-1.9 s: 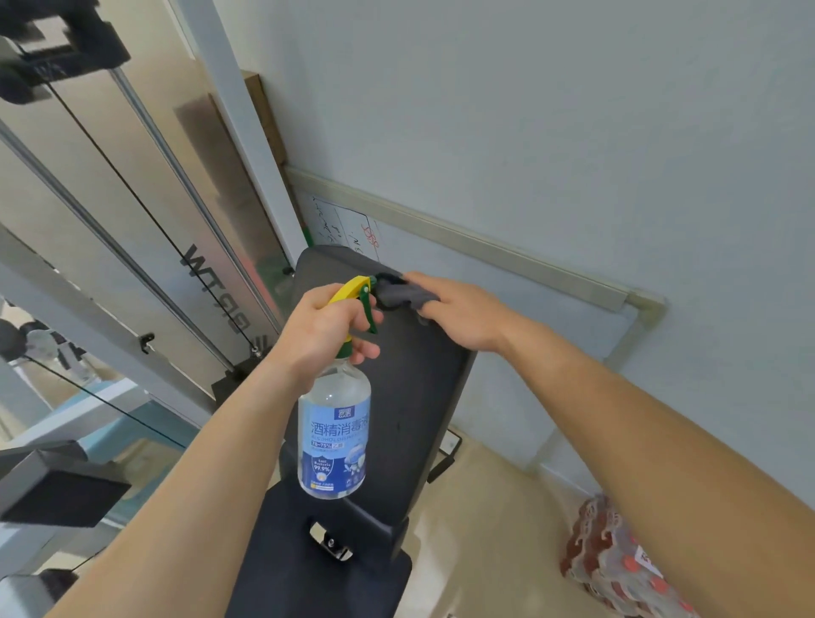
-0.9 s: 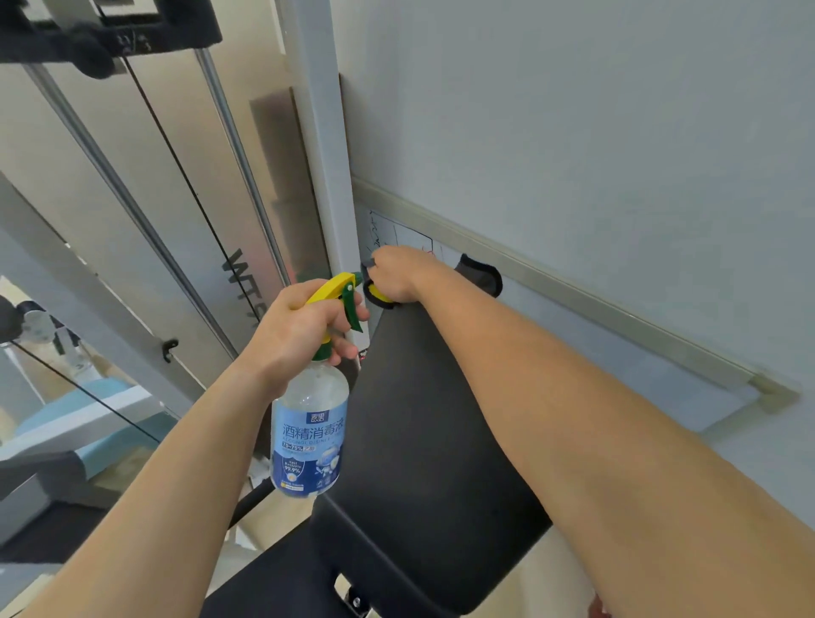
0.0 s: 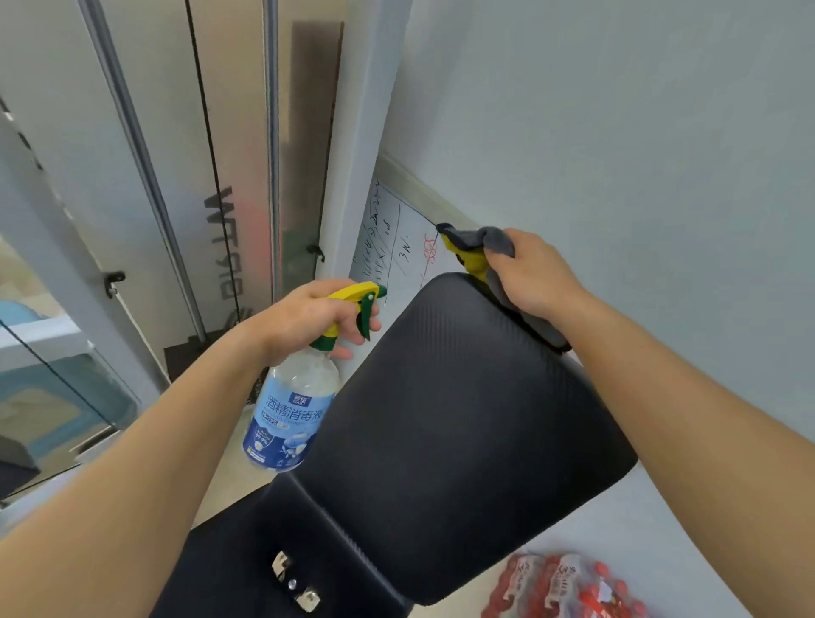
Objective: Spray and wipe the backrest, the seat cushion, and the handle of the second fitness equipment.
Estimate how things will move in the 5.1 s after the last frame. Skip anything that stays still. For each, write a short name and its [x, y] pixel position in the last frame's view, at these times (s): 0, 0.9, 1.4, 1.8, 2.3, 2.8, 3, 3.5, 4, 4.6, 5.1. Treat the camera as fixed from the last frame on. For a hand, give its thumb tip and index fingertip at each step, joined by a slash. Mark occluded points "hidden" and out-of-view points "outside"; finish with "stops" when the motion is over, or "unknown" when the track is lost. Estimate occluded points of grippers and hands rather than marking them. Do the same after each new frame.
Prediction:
clear spray bottle with blue label and yellow-green trigger: [301, 389] [263, 388] [243, 404] [224, 417] [241, 428] [228, 459] [241, 478] [212, 516] [278, 585] outside outside
gray and yellow cleaning cloth: [486, 257] [438, 284] [407, 293] [383, 347] [394, 315] [355, 383] [396, 318] [365, 384] [421, 360] [564, 440] [480, 530]
left hand: [352, 337]/[372, 318] [312, 339]/[347, 325] [292, 355]/[327, 340] [277, 364]/[306, 346] [289, 377]/[317, 358] [277, 406]/[302, 382] [282, 423]/[309, 396] [261, 452]/[289, 419] [304, 499]/[329, 473] [398, 539]/[413, 508] outside/[442, 605]
right hand: [491, 236]/[487, 262] [393, 302]/[396, 299] [416, 300]/[427, 294] [342, 386]/[359, 386] [391, 290]/[417, 309] [363, 407]/[360, 376] [407, 320]/[425, 311] [343, 422]/[342, 396] [413, 402]/[413, 347] [548, 462]/[552, 411] [489, 558]/[467, 520]

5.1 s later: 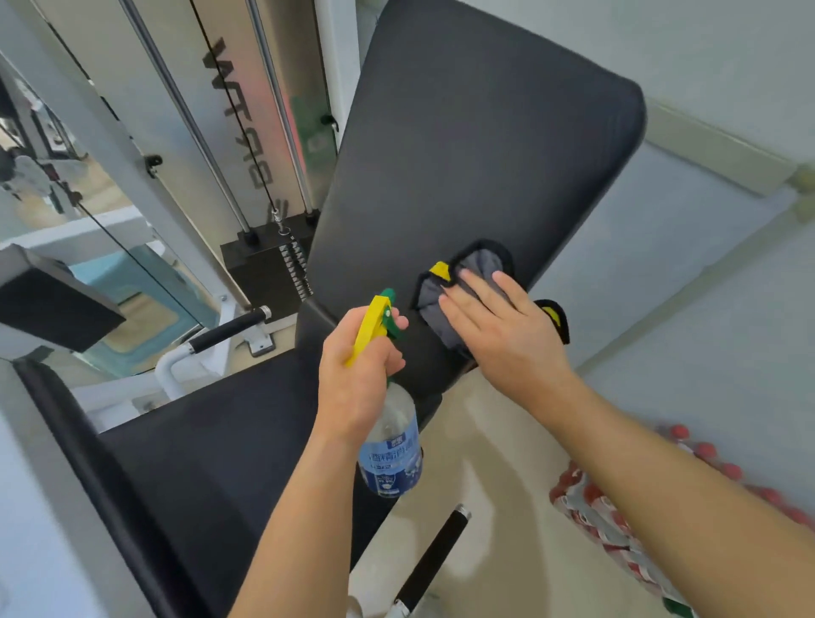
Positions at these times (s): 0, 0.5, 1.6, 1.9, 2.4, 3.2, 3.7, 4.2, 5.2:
clear spray bottle with blue label and yellow-green trigger: [387, 414] [415, 411] [356, 403] [334, 420] [334, 426] [336, 411] [351, 462] [373, 489] [335, 491]
gray and yellow cleaning cloth: [471, 293] [601, 315] [468, 252] [401, 285] [398, 207] [385, 203] [382, 290] [379, 313] [357, 396]
left hand: [390, 354]/[408, 323] [430, 355]/[446, 320] [356, 348]/[369, 316] [327, 359]/[333, 331] [316, 375]/[321, 352] [323, 364]/[328, 334] [336, 412]/[339, 386] [357, 436]/[359, 413] [318, 459]/[321, 429]
right hand: [479, 313]/[460, 291] [674, 262]/[655, 248] [459, 267]/[449, 217] [381, 300]/[358, 257] [376, 215]/[372, 161] [369, 214]/[351, 165] [372, 297]/[361, 269] [390, 286]/[376, 275] [352, 400]/[331, 380]

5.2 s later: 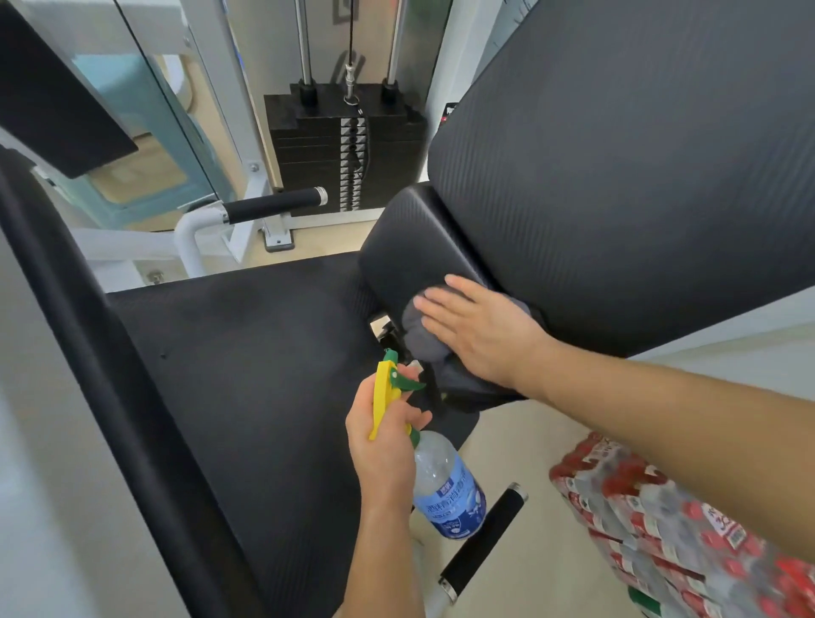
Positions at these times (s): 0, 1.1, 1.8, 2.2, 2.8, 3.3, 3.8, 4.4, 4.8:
clear spray bottle with blue label and yellow-green trigger: [434, 464] [412, 446] [408, 457] [425, 475] [503, 548] [512, 560] [495, 586] [485, 578] [508, 583]
gray and yellow cleaning cloth: [452, 338] [399, 252] [445, 322] [449, 351] [537, 456] [600, 520] [539, 387] [569, 385] [519, 425]
left hand: [411, 414]/[420, 374] [393, 399]/[398, 361] [387, 410]/[390, 372] [402, 423]/[408, 385] [500, 498]/[507, 455] [524, 479]/[545, 455] [488, 507]/[517, 478] [486, 514]/[507, 469] [497, 502]/[538, 467]
right hand: [447, 342]/[418, 308] [402, 262]/[384, 222] [459, 335]/[441, 309] [462, 383]/[441, 343] [587, 452]/[562, 429] [631, 523]/[629, 498] [516, 408]/[553, 379] [555, 405]/[585, 371] [524, 444]/[517, 440]

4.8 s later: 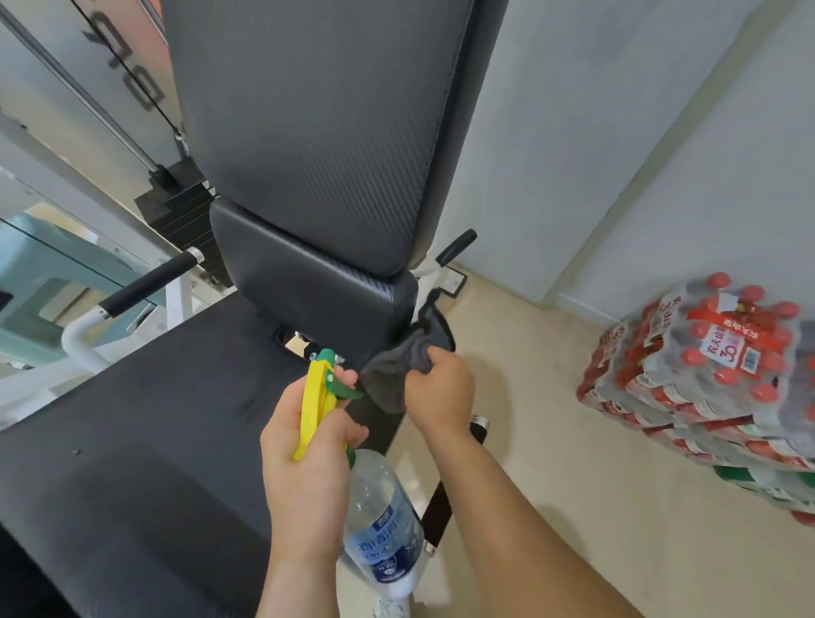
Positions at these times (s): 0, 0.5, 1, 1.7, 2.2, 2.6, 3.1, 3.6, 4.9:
clear spray bottle with blue label and yellow-green trigger: [372, 499] [450, 442] [420, 441] [386, 397] [370, 381] [367, 368] [367, 532] outside outside
gray and yellow cleaning cloth: [407, 357] [496, 255] [516, 60] [458, 75] [430, 162] [435, 136] [431, 336] [483, 471] [378, 531]
left hand: [349, 431]/[361, 379] [445, 351]/[454, 296] [415, 342]/[431, 287] [356, 308]/[376, 248] [338, 291]/[356, 217] [331, 279]/[349, 198] [349, 433]/[358, 375] outside/[379, 573] [273, 572]/[274, 534]
right hand: [422, 372]/[411, 371] [515, 275]/[506, 242] [496, 75]/[502, 26] [428, 71]/[491, 8] [412, 144]/[484, 92] [415, 141]/[485, 93] [441, 337]/[451, 351] [516, 440]/[483, 445] [387, 477]/[369, 498]

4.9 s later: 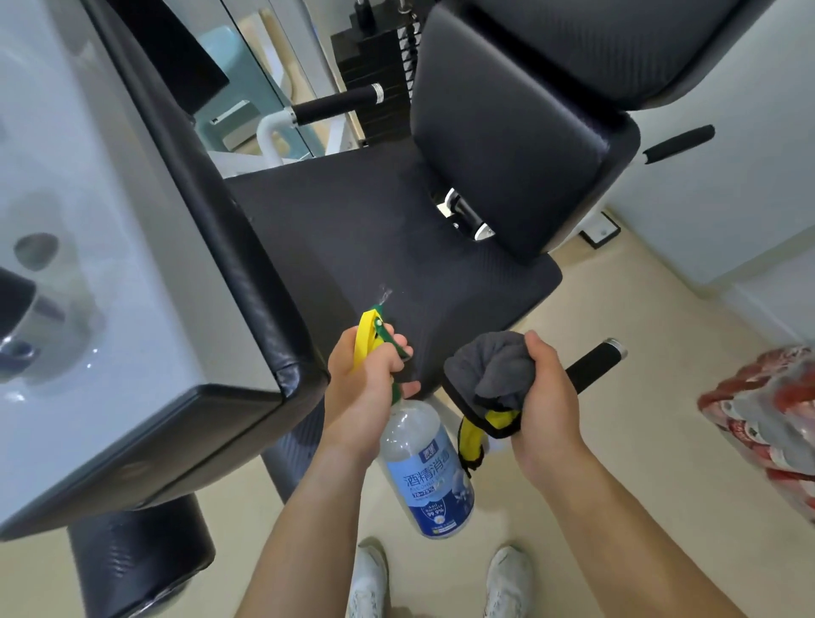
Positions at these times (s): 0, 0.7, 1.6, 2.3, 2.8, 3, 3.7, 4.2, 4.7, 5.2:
clear spray bottle with blue label and yellow-green trigger: [418, 446] [381, 433] [349, 378] [392, 430] [347, 530] [305, 561] [111, 446] [116, 383] [124, 379] [124, 377]
gray and yellow cleaning cloth: [490, 380] [387, 292] [388, 232] [410, 290] [386, 321] [375, 336] [330, 314] [341, 305] [341, 309] [271, 249]
left hand: [391, 362]/[399, 335] [354, 364]/[356, 325] [326, 310]/[351, 269] [384, 352]/[413, 311] [383, 453]/[429, 413] [344, 497]/[395, 461] [149, 402]/[175, 379] [149, 346]/[189, 337] [150, 333]/[185, 324] [140, 331]/[173, 312]
right hand: [519, 335]/[491, 348] [377, 318]/[368, 296] [391, 244]/[387, 220] [380, 334]/[372, 294] [394, 376]/[412, 388] [407, 368]/[416, 391] [322, 319]/[331, 316] [326, 307]/[336, 287] [333, 315]/[344, 305] [264, 252]/[277, 259]

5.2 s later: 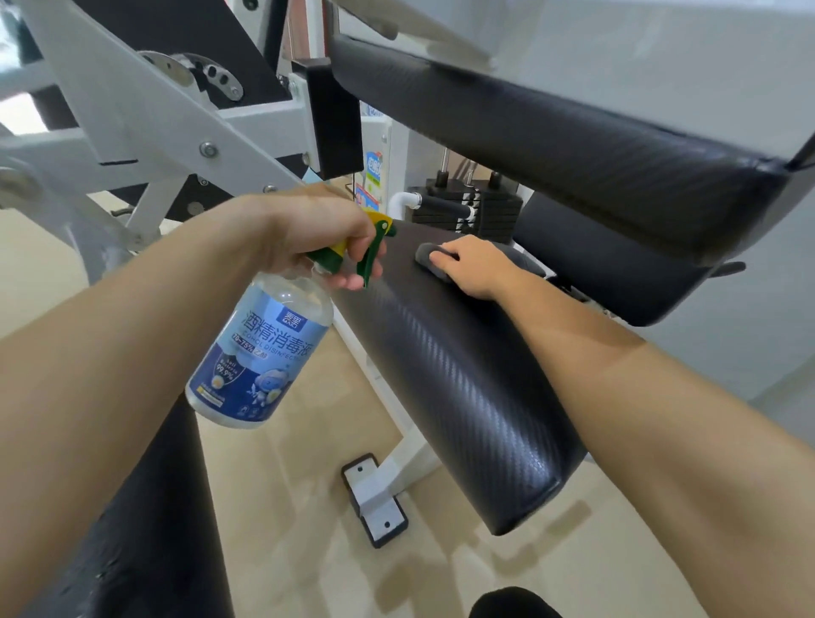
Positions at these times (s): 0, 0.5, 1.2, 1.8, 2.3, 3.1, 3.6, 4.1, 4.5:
clear spray bottle with blue label and yellow-green trigger: [280, 321] [290, 301] [294, 275] [283, 241] [284, 234] [315, 259] [382, 227] [398, 222] [396, 220]
gray and yellow cleaning cloth: [436, 259] [433, 259] [440, 271] [399, 236] [463, 229] [470, 252] [550, 303] stops
left hand: [352, 260]/[379, 259] [356, 243]/[377, 234] [361, 220]/[379, 221] [348, 205]/[365, 210] [350, 198]/[366, 197] [395, 231]/[405, 232] [443, 217]/[450, 228] [454, 210]/[459, 224] [451, 206]/[456, 219]
right hand: [432, 257]/[429, 273] [436, 267]/[427, 247] [447, 281]/[425, 258] [404, 244]/[390, 232] [467, 233]/[471, 244] [475, 258]/[475, 269] [552, 302]/[541, 299] stops

